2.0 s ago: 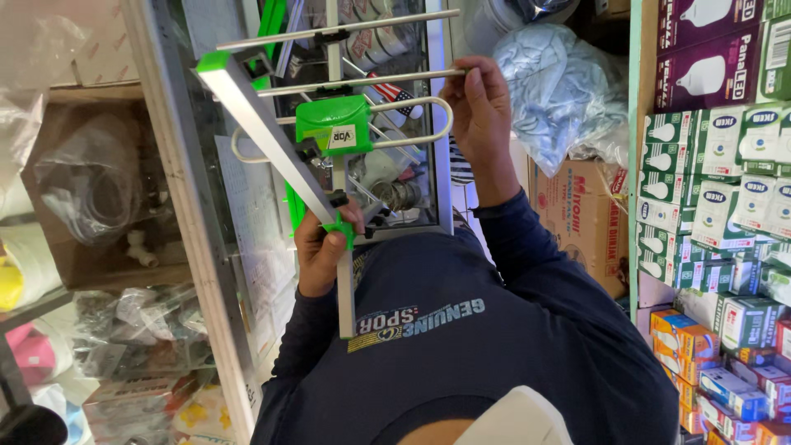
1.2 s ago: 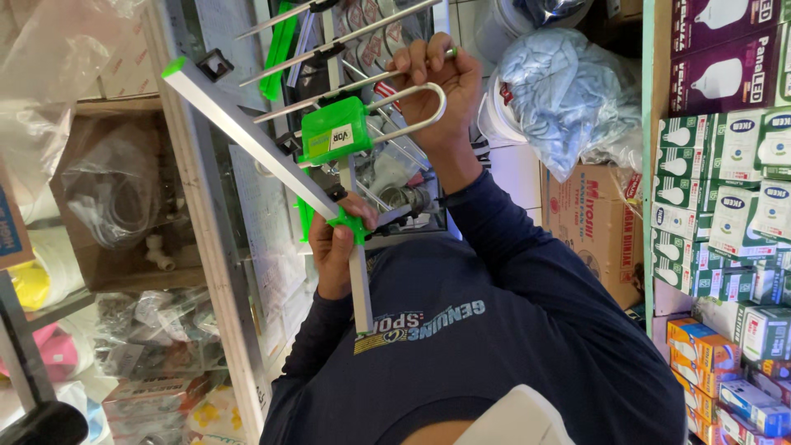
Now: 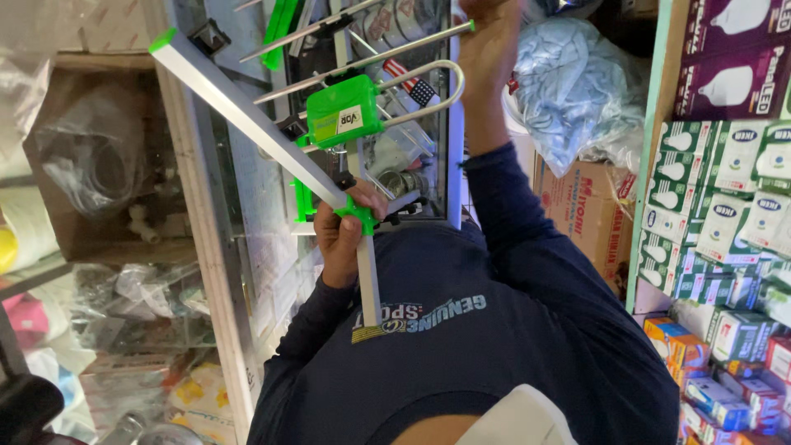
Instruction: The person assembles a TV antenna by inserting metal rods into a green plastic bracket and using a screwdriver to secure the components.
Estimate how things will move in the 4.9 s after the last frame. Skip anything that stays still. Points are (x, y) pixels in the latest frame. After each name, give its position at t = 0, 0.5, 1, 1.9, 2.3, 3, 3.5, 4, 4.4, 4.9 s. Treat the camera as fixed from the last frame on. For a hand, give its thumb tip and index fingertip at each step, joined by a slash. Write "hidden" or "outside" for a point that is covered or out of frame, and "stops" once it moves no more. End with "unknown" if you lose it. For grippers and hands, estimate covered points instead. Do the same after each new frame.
silver TV antenna with green plastic fittings: (342, 110) (341, 104) (340, 92) (343, 112) (344, 107) (345, 107) (344, 107) (338, 104) (338, 106) (334, 114)

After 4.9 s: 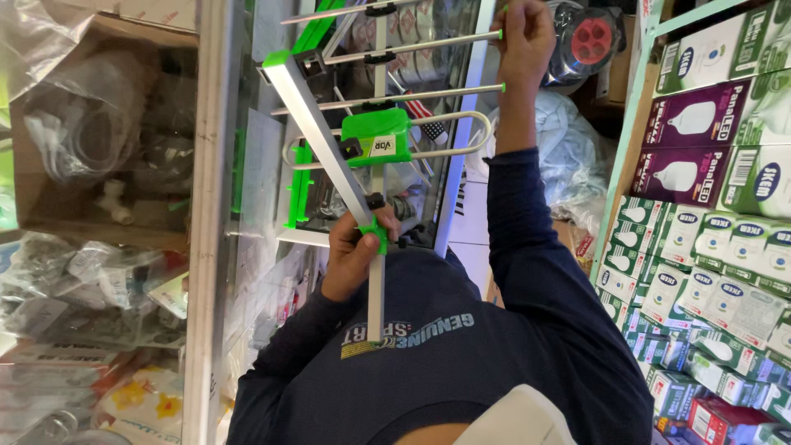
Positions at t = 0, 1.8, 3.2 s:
right hand: (516, 4)/(512, 10) outside/(470, 0) outside

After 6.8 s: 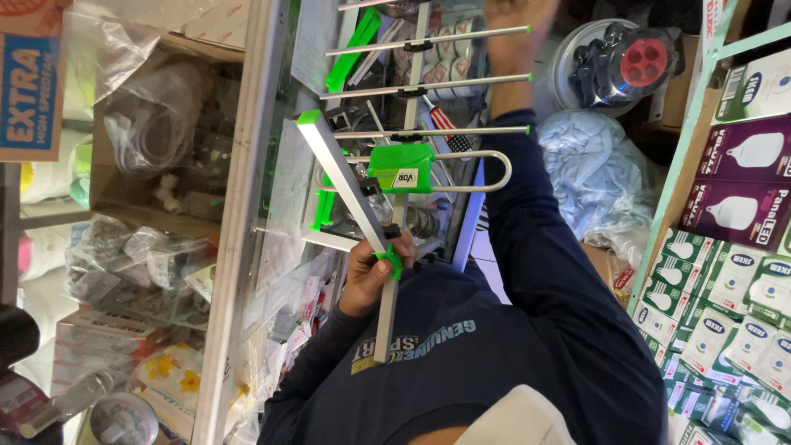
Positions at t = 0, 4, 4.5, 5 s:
silver TV antenna with green plastic fittings: (402, 164) (390, 174) (389, 177) (394, 172)
left hand: (385, 266)/(403, 253) (368, 275)/(391, 263) (365, 277)/(389, 267) (377, 274)/(397, 260)

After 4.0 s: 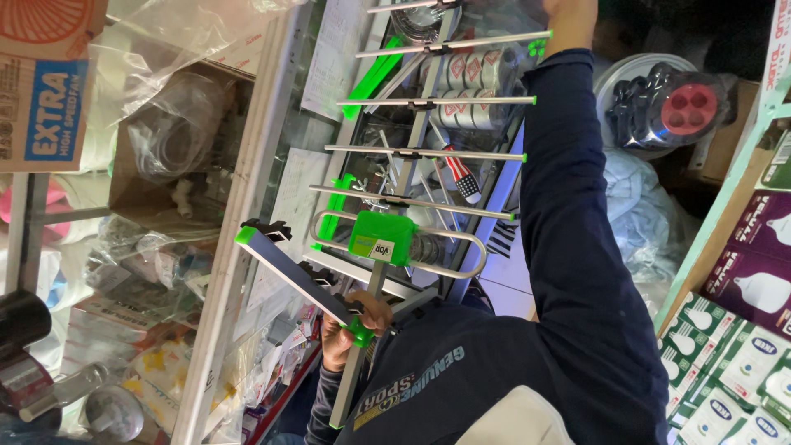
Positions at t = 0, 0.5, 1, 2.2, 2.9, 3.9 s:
silver TV antenna with green plastic fittings: (383, 232) (383, 234) (387, 231) (387, 345) (405, 423) (384, 391)
left hand: (343, 336)/(370, 324) (341, 336)/(368, 327) (352, 336)/(378, 321) outside outside (406, 345)/(395, 325)

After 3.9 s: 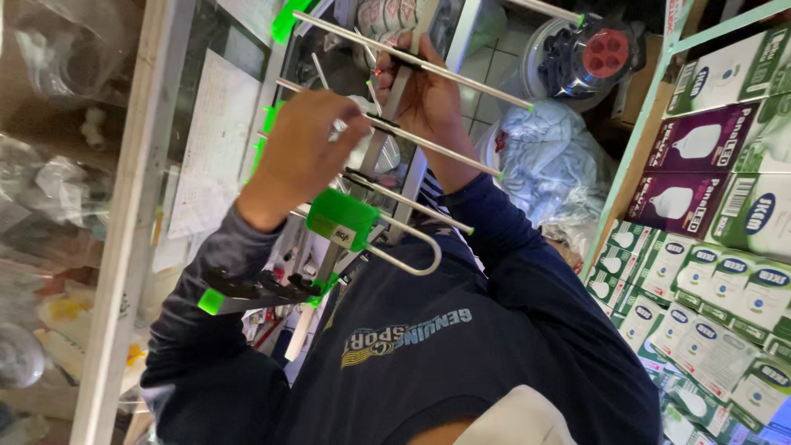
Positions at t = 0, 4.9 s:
silver TV antenna with green plastic fittings: (345, 216) (290, 232)
left hand: (367, 127)/(355, 116) (342, 123)/(330, 113)
right hand: (429, 38)/(404, 46) outside

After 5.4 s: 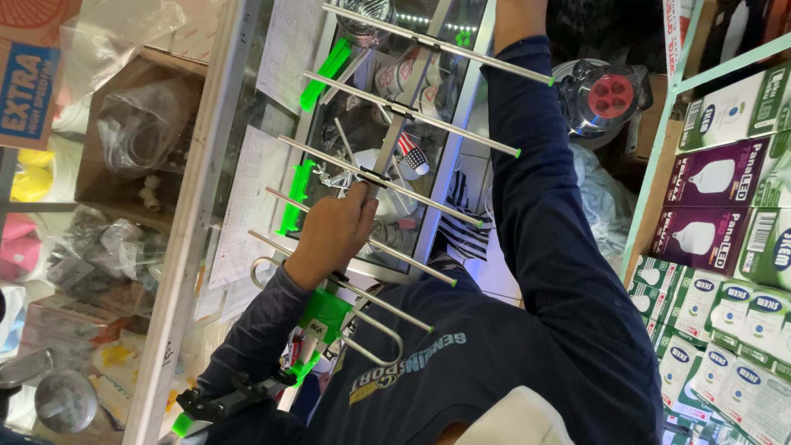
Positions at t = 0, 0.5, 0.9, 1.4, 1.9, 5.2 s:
silver TV antenna with green plastic fittings: (326, 310) (326, 309) (325, 309) (320, 294) (342, 252) (467, 247)
left hand: (375, 205)/(364, 198) (375, 204)/(364, 198) (375, 202)/(364, 196) (374, 178)/(360, 170) (391, 137)/(379, 129) unknown

